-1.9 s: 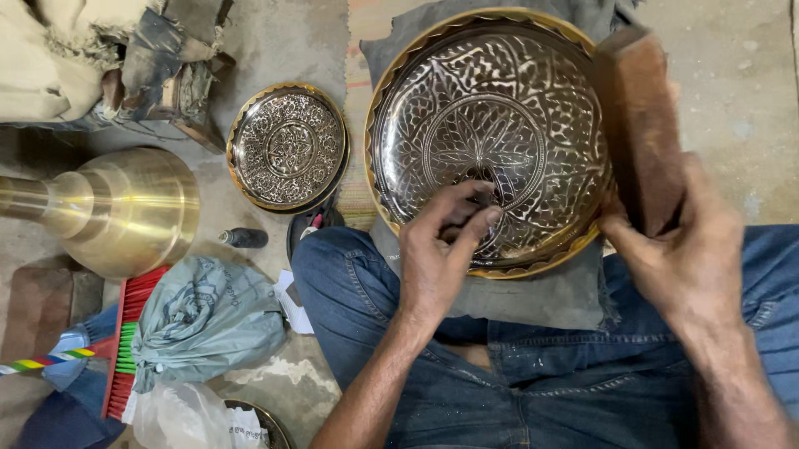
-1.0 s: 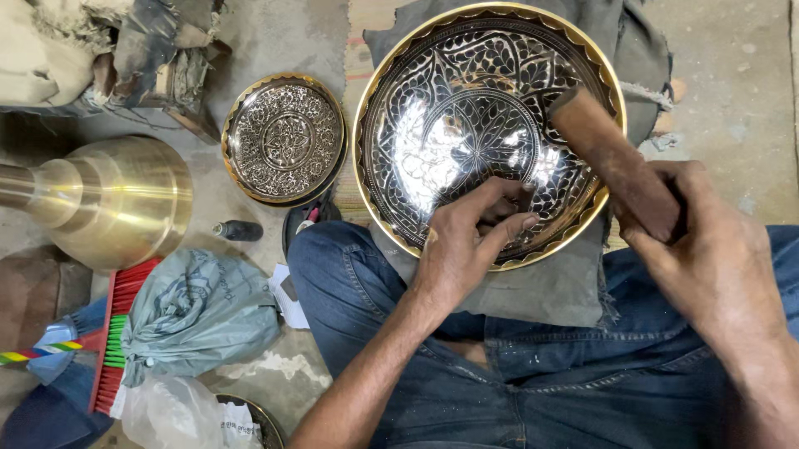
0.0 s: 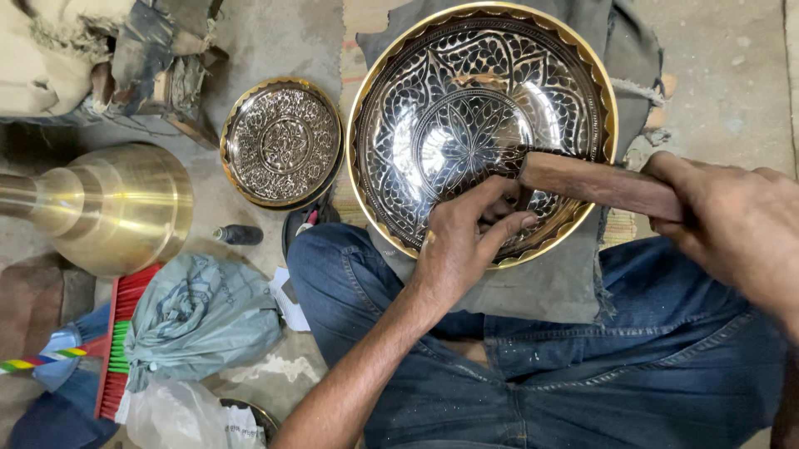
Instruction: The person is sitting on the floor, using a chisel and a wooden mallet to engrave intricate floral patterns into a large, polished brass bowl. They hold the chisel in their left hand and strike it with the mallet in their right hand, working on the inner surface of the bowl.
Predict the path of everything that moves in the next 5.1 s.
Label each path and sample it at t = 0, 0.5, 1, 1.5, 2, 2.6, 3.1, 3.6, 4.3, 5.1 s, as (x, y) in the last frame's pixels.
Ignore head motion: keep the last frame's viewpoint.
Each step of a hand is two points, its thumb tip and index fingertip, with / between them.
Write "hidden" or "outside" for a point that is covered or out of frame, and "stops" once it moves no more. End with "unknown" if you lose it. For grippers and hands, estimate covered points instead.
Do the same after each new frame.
large engraved brass bowl: (482, 136) (482, 136) (482, 136) (482, 136) (482, 136) (482, 136) (482, 138) (503, 136) stops
wooden mallet stick: (602, 186) (606, 186) (642, 142) (603, 184) (684, 107) (628, 148) (644, 131) (614, 173) (571, 186) (565, 163)
small metal chisel: (523, 198) (521, 201) (520, 199) (520, 198) (521, 199) (519, 200) (495, 195) (481, 202) stops
left hand: (532, 220)/(520, 191) (525, 221)/(517, 190) (523, 221)/(517, 190) (524, 221)/(516, 188) (525, 221)/(520, 187) (523, 222)/(516, 193) (506, 213)/(496, 184) (495, 219)/(482, 189) (494, 224)/(482, 196) (496, 221)/(481, 199)
right hand: (663, 225)/(663, 191) (655, 216)/(653, 180) (651, 207)/(675, 169) (660, 232)/(667, 193) (655, 171)/(699, 157) (646, 203)/(663, 164) (630, 187)/(669, 160) (591, 223)/(630, 211) (644, 220)/(639, 174) (630, 170)/(618, 128)

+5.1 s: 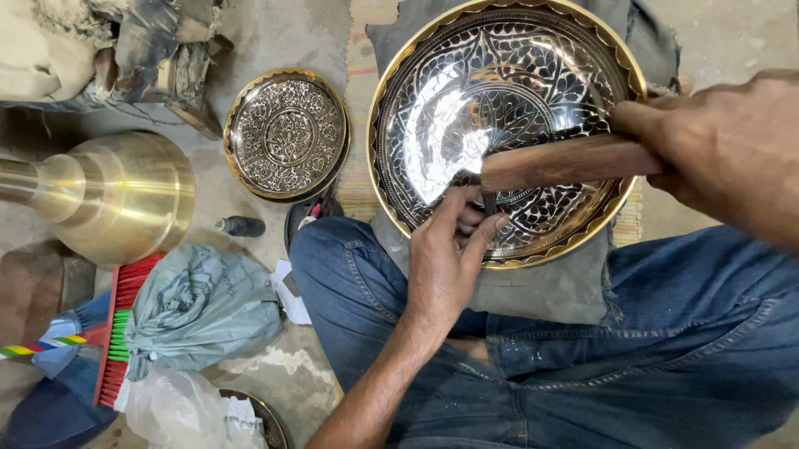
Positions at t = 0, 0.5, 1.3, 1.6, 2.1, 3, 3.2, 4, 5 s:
wooden mallet stick: (572, 162) (558, 158) (573, 81) (566, 141) (574, 164) (581, 169) (593, 148) (579, 183) (588, 215)
left hand: (501, 219)/(486, 197) (500, 218)/(480, 208) (503, 218)/(489, 199) (501, 219)/(490, 198) (502, 220)/(490, 197) (501, 220)/(492, 196) (502, 219)/(491, 194) (510, 229)/(502, 198) (510, 229)/(502, 193)
right hand: (638, 171)/(628, 128) (607, 181)/(611, 143) (624, 162)/(639, 105) (650, 184)/(659, 143) (646, 190)/(637, 150) (653, 219)/(654, 177) (642, 218)/(642, 173) (633, 227)/(634, 182) (643, 262)/(651, 223)

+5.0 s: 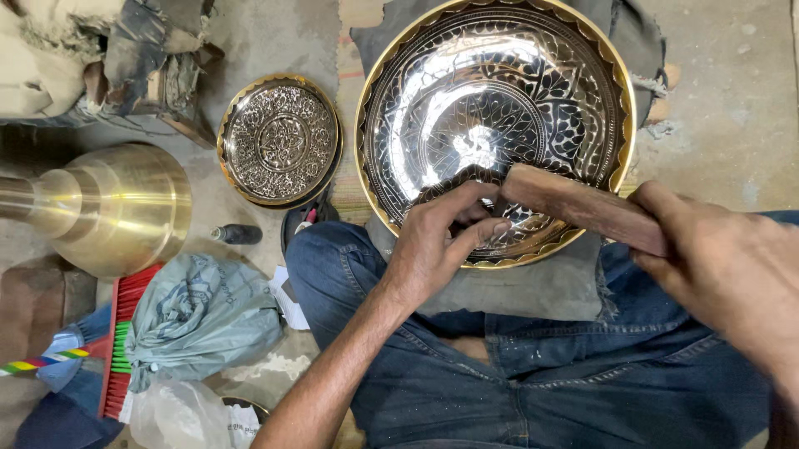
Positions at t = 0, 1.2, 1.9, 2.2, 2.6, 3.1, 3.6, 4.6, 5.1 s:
wooden mallet stick: (584, 210) (616, 190) (616, 185) (582, 223) (594, 209) (583, 222) (639, 164) (607, 181) (611, 188)
small metal chisel: (498, 206) (502, 207) (504, 209) (501, 211) (504, 210) (502, 213) (436, 182) (524, 196) (525, 197)
left hand: (505, 227)/(497, 191) (501, 230)/(502, 195) (503, 230)/(504, 196) (501, 230)/(501, 195) (500, 230)/(502, 196) (502, 233)/(502, 198) (443, 200)/(429, 169) (522, 219)/(521, 181) (524, 219)/(525, 179)
right hand: (642, 255)/(648, 215) (624, 254)/(644, 216) (623, 260)/(655, 220) (633, 277)/(648, 239) (625, 272)/(645, 224) (637, 277)/(650, 241) (600, 221)/(632, 217) (650, 224)/(645, 174) (660, 232)/(665, 196)

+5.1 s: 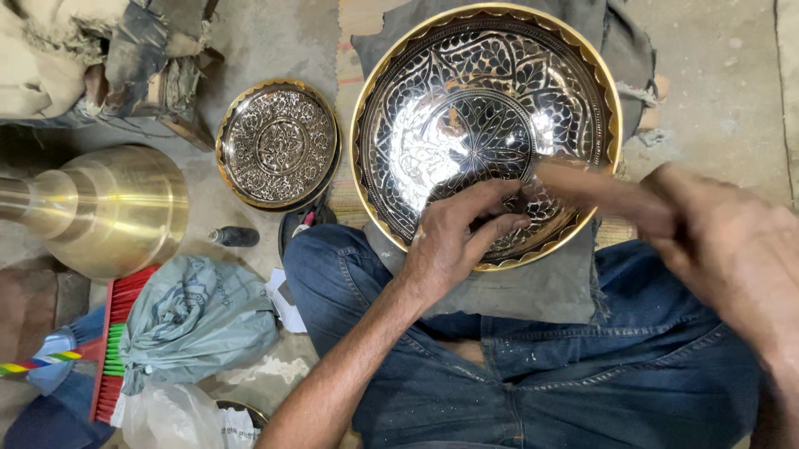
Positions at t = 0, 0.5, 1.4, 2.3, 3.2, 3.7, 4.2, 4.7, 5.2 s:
wooden mallet stick: (604, 195) (596, 203) (638, 183) (641, 167) (613, 180) (591, 200) (600, 162) (600, 165) (614, 146)
small metal chisel: (521, 202) (520, 205) (476, 185) (506, 202) stops
left hand: (520, 224)/(521, 185) (521, 223)/(520, 182) (477, 204)/(474, 174) (503, 224)/(505, 187) (504, 224)/(509, 191) (508, 226)/(503, 192) stops
right hand: (652, 238)/(657, 203) (645, 245)/(651, 211) (642, 238)/(661, 210) (634, 210)/(665, 184) (626, 242)/(650, 213) (632, 240)/(636, 201) (637, 218)/(645, 182) (652, 233)/(660, 193) (653, 201)/(666, 172)

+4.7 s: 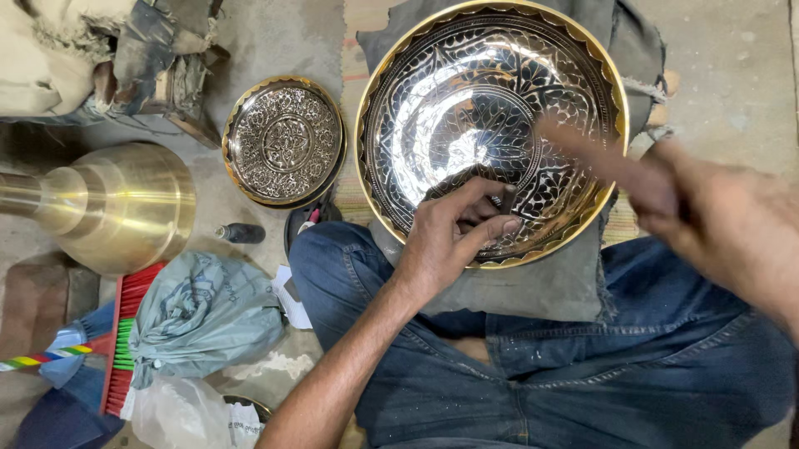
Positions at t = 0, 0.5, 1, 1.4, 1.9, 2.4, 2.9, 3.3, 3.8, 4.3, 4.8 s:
wooden mallet stick: (607, 162) (621, 143) (592, 198) (610, 173) (583, 210) (593, 204) (606, 196) (597, 211) (612, 191) (627, 198) (587, 227)
right hand: (659, 230)/(668, 191) (661, 199)/(674, 169) (652, 239)/(653, 204) (634, 230)/(655, 192) (637, 257)/(642, 219) (631, 253)/(640, 212) (631, 250)/(653, 216) (637, 266)/(647, 224) (639, 251)/(655, 212) (630, 254)/(657, 207) (622, 287)/(632, 247)

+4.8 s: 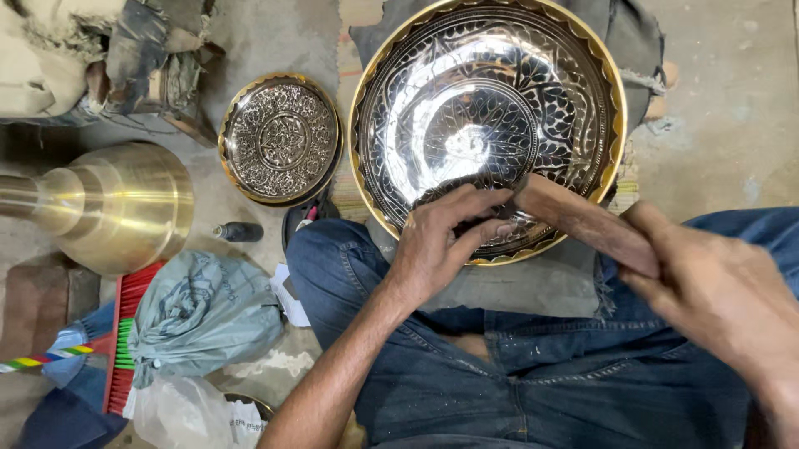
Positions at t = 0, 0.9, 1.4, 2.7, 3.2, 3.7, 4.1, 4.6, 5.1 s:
wooden mallet stick: (587, 222) (599, 220) (668, 171) (561, 167) (559, 189) (559, 176) (546, 190) (550, 195) (564, 172)
small metal chisel: (507, 210) (511, 209) (418, 178) (483, 190) (482, 194) (484, 193) (482, 203) (485, 202) (488, 190)
left hand: (506, 227)/(506, 192) (504, 234)/(509, 199) (425, 193)/(409, 163) (486, 206)/(480, 180) (487, 207)/(479, 176) (490, 209)/(482, 181) (492, 212)/(485, 188) (491, 211)/(485, 190) (492, 214)/(484, 180)
right hand: (623, 282)/(633, 241) (637, 275)/(655, 235) (627, 228)/(659, 217) (624, 204)/(638, 175) (621, 208)/(629, 176) (606, 211)/(616, 176) (606, 223)/(628, 198) (599, 237)/(604, 186) (603, 217)/(613, 171)

